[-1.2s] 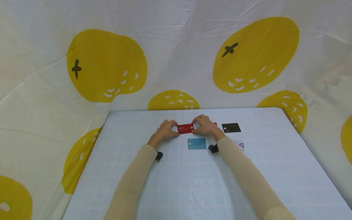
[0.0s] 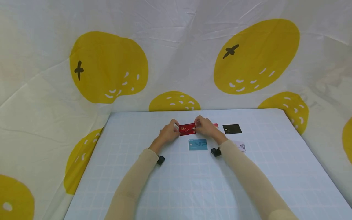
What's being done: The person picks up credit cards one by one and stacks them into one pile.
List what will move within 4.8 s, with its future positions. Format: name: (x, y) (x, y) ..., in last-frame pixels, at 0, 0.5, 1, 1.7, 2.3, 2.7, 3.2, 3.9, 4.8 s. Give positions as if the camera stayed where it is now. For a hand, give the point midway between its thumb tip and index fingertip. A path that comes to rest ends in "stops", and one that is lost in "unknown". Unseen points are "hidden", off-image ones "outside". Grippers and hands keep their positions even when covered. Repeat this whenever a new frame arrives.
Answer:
red VIP card: (187, 129) (188, 129) (190, 128) (196, 135) (198, 141) (198, 143) stops
left hand: (178, 130) (179, 130) (181, 129) (186, 134) (188, 140) (189, 142) stops
right hand: (194, 126) (195, 126) (198, 125) (204, 132) (207, 138) stops

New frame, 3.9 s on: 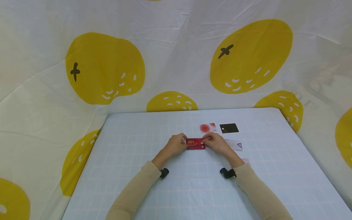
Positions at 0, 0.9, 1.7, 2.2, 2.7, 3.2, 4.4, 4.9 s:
left hand: (186, 143) (187, 143) (188, 142) (194, 128) (198, 126) stops
right hand: (203, 141) (203, 140) (205, 137) (213, 125) (215, 121) (215, 126) stops

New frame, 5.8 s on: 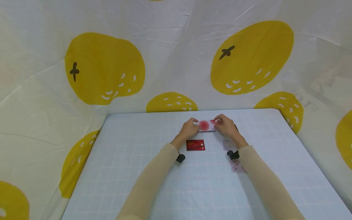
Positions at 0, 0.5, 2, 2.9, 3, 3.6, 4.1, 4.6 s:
white card with red circle: (207, 125) (202, 128) (196, 143) stops
left hand: (199, 124) (193, 126) (185, 140) stops
right hand: (215, 123) (211, 125) (204, 140) stops

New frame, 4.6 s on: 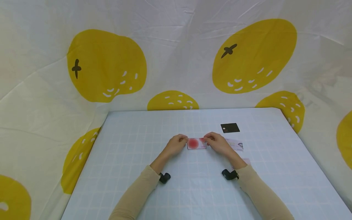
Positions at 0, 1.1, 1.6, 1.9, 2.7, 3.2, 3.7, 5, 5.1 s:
white card with red circle: (197, 143) (190, 137) stops
black card: (230, 128) (230, 128) (230, 128) (230, 128) (230, 127) (229, 128) (229, 127) (208, 131) (206, 131)
left hand: (187, 139) (219, 123) (222, 124) (224, 124) (220, 124) (220, 125) (220, 124) (198, 127) (196, 128)
right hand: (204, 139) (236, 119) (239, 122) (238, 122) (239, 122) (239, 123) (239, 122) (218, 127) (216, 128)

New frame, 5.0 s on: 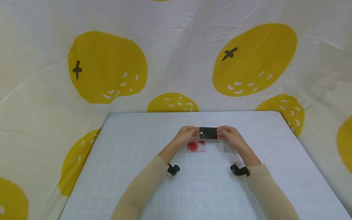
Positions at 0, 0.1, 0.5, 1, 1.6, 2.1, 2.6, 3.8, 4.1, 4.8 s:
black card: (208, 133) (207, 134) (200, 138) (196, 143) stops
left hand: (198, 129) (196, 130) (189, 135) (185, 141) (185, 143) (186, 143) (186, 143) (186, 143) (185, 141) (207, 136)
right hand: (218, 129) (217, 130) (210, 134) (206, 138) (205, 141) (205, 142) (205, 142) (205, 142) (207, 142) (223, 139)

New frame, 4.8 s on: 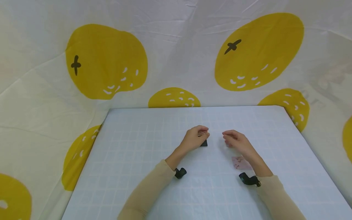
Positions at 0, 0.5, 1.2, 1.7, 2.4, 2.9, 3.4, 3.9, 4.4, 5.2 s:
lavender card with heart: (229, 144) (229, 144) (235, 142) (235, 142) (235, 141) (235, 141) (234, 142) (232, 140) (219, 137) (198, 137)
left hand: (209, 132) (228, 136) (227, 143) (227, 141) (228, 141) (228, 140) (227, 139) (225, 136) (212, 134) (192, 136)
right hand: (225, 135) (241, 135) (243, 144) (244, 145) (244, 145) (246, 142) (246, 141) (244, 139) (231, 135) (210, 135)

